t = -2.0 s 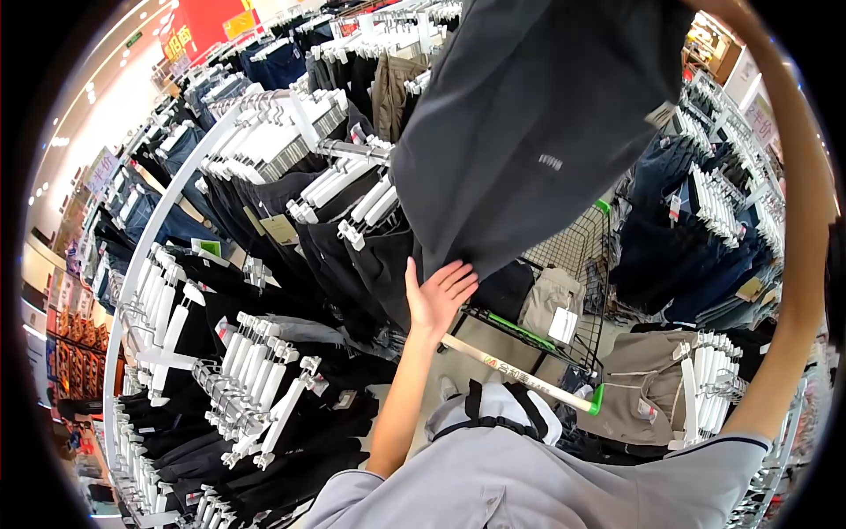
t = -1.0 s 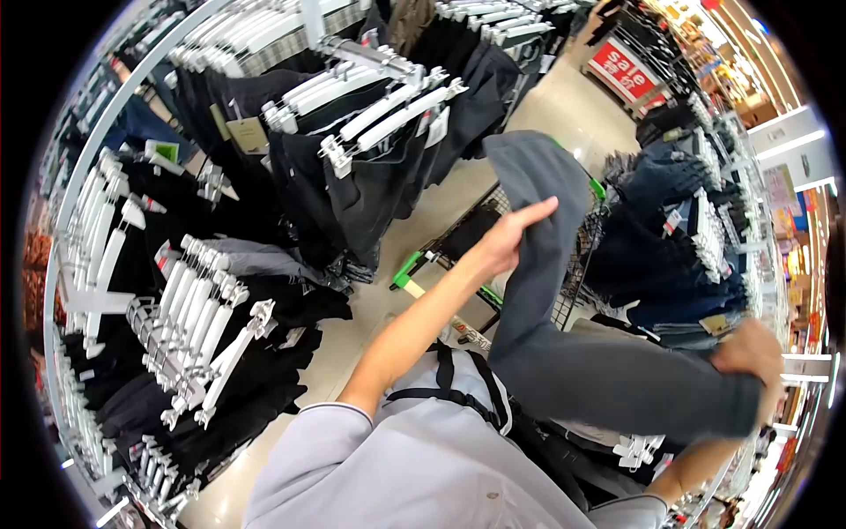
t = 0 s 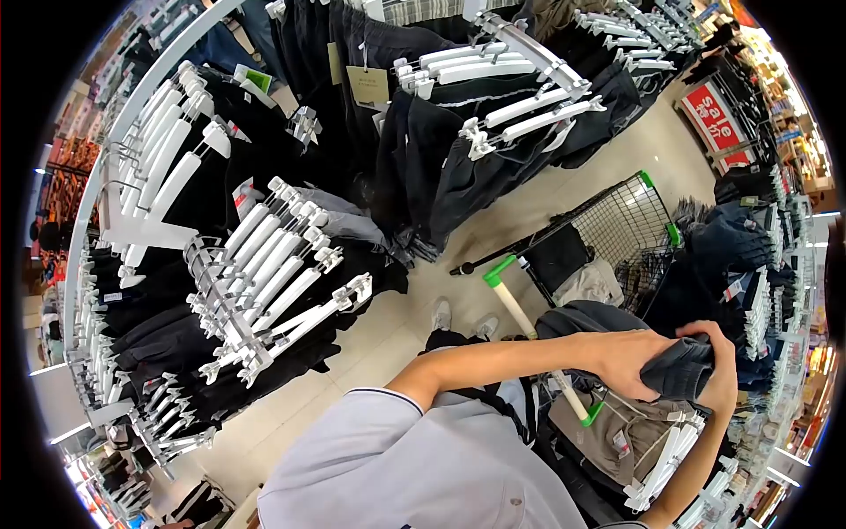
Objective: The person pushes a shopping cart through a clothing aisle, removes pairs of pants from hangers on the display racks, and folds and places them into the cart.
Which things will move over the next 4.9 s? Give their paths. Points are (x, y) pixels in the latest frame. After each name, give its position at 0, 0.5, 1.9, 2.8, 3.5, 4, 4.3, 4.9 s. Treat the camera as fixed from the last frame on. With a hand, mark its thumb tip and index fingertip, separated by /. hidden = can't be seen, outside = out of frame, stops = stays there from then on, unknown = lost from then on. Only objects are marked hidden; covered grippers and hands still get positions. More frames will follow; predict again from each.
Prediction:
dark gray pants: (634, 341) (675, 319) (594, 259) (560, 256) stops
dark gray pants: (509, 179) (509, 179) (509, 179) (505, 169) (474, 186) (460, 188) (458, 198) (467, 193)
white clip hanger: (539, 123) (539, 123) (539, 123) (539, 123) (493, 149) (481, 139) (503, 142) (531, 147)
white clip hanger with black pants: (526, 107) (526, 107) (526, 107) (526, 107) (474, 143) (468, 129) (464, 124) (496, 81)
left hand: (650, 402)/(673, 367) (586, 270)/(580, 285) (542, 243)/(546, 258) (484, 162)/(451, 141) (458, 155)/(452, 143) (446, 166)/(441, 160) (441, 184)/(434, 180) (440, 191)/(431, 187)
right hand: (678, 369)/(690, 332) (725, 353)/(747, 333) (605, 258)/(611, 245) (546, 182)/(533, 166) (469, 132)/(476, 115) (459, 123)/(469, 104) (471, 115)/(463, 83) (547, 141)/(554, 126)

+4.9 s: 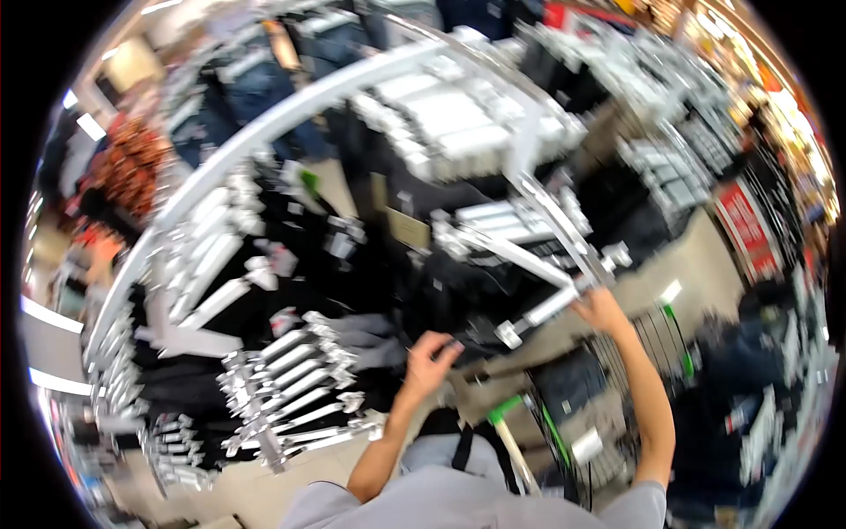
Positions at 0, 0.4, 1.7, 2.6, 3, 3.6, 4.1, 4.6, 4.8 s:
dark gray pants: (486, 337) (496, 345) (471, 403) (456, 401) (454, 400) (457, 431) (458, 475) (507, 471) (497, 465)
white clip hanger: (553, 304) (554, 315) (554, 287) (579, 309) stops
white clip hanger with black pants: (518, 257) (518, 257) (518, 257) (524, 248) (538, 266) stops
left hand: (459, 347)/(451, 341) (451, 355)/(443, 346) (467, 427)/(455, 427) (448, 431)/(434, 430) (448, 428)/(433, 428) (469, 439)/(449, 441) outside outside outside
right hand: (568, 304)/(577, 286) (565, 305)/(580, 300) (587, 291)/(589, 275) (510, 255)/(518, 237) (500, 293)/(499, 281) (511, 461)/(502, 408) (525, 500)/(527, 482) outside/(646, 467) outside/(644, 494)

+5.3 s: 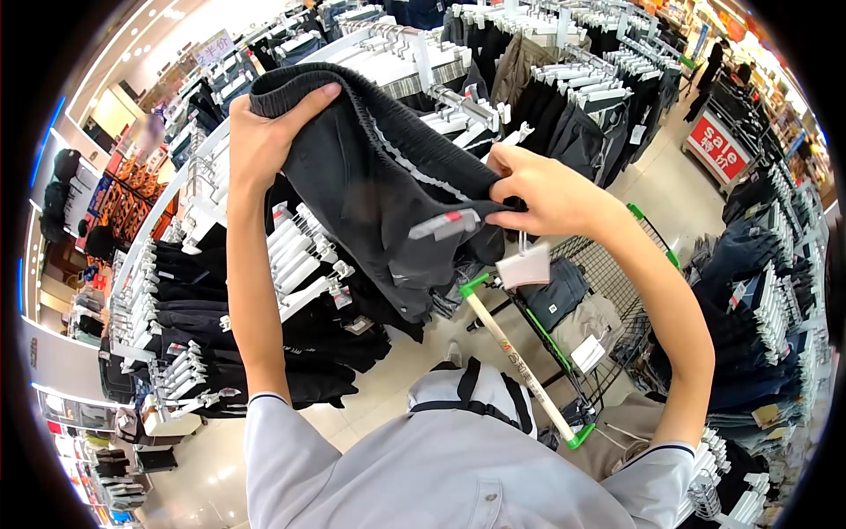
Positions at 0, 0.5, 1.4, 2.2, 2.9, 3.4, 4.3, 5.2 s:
dark gray pants: (377, 198) (414, 165) (474, 133) (575, 141) (673, 192) (650, 222) (607, 272) (561, 278)
left hand: (331, 91)/(323, 88) (344, 94)/(339, 98) (464, 50)/(465, 57) (531, 165)/(549, 178) (510, 213)/(552, 239) unknown
right hand: (496, 227)/(507, 205) (499, 94)/(529, 91) (494, 35)/(498, 54) (600, 89)/(614, 80) unknown

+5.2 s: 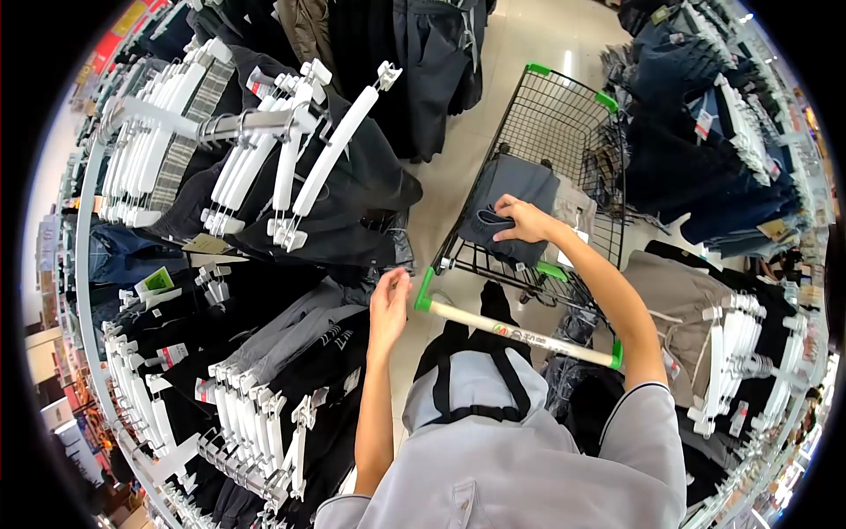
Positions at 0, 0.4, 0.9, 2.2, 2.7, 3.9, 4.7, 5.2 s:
dark gray pants: (509, 209) (510, 201) (512, 195) (522, 86) stops
shopping cart with green corners: (542, 198) (542, 198) (543, 176) (553, 179) (565, 186) (550, 92) (550, 74) (550, 80)
left hand: (405, 276)/(406, 271) (422, 271)/(412, 263) (437, 259)/(423, 259) (437, 275)/(424, 285) (451, 268)/(431, 277) (483, 117)/(464, 127) (494, 89)/(479, 100) (477, 67)/(454, 63)
right hand: (497, 236)/(500, 217) (493, 214)/(496, 201) (510, 235)/(502, 221) (591, 273)/(609, 255) (613, 340)/(619, 342) (642, 186)/(644, 201) (641, 168)/(645, 179) (625, 76)/(627, 77)

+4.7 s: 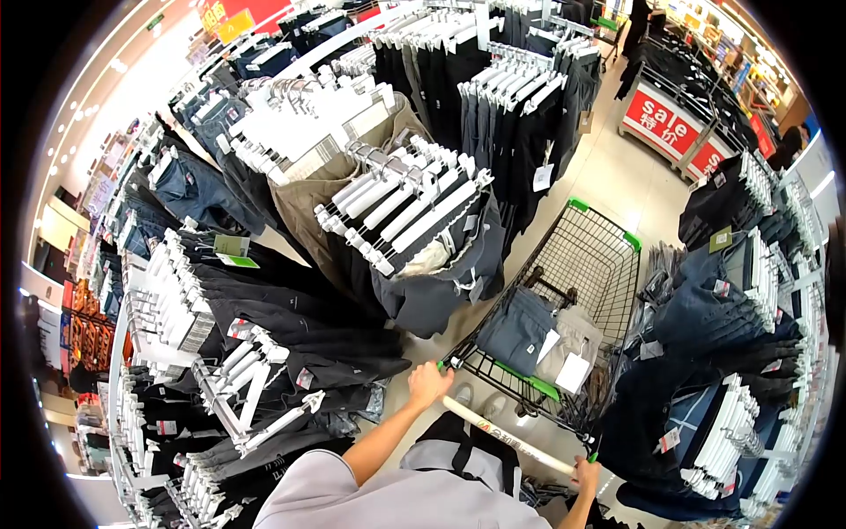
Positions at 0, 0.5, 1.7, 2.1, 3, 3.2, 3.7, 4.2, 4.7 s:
gray pants with white drawstring: (443, 280) (443, 280) (433, 291) (453, 273) (442, 281) (440, 283) (432, 291) (443, 302) (385, 337)
white clip hanger: (436, 218) (436, 218) (440, 215) (428, 229) (412, 227) (427, 221) stops
left hand: (451, 368)/(436, 370) (439, 348)/(421, 334) (376, 283)/(373, 274) (393, 298)/(377, 284) (386, 306)/(381, 297) (384, 306)/(380, 297) (378, 307)/(373, 298) (400, 312)/(394, 303) (335, 319)/(330, 302)
right hand: (577, 457)/(577, 466) (602, 383)/(610, 377) (374, 272)/(373, 250) (382, 285)/(377, 264) (445, 235)/(434, 217) (486, 211)/(474, 192) (481, 219)/(486, 200) (488, 200)/(483, 182) (467, 308)/(441, 279)

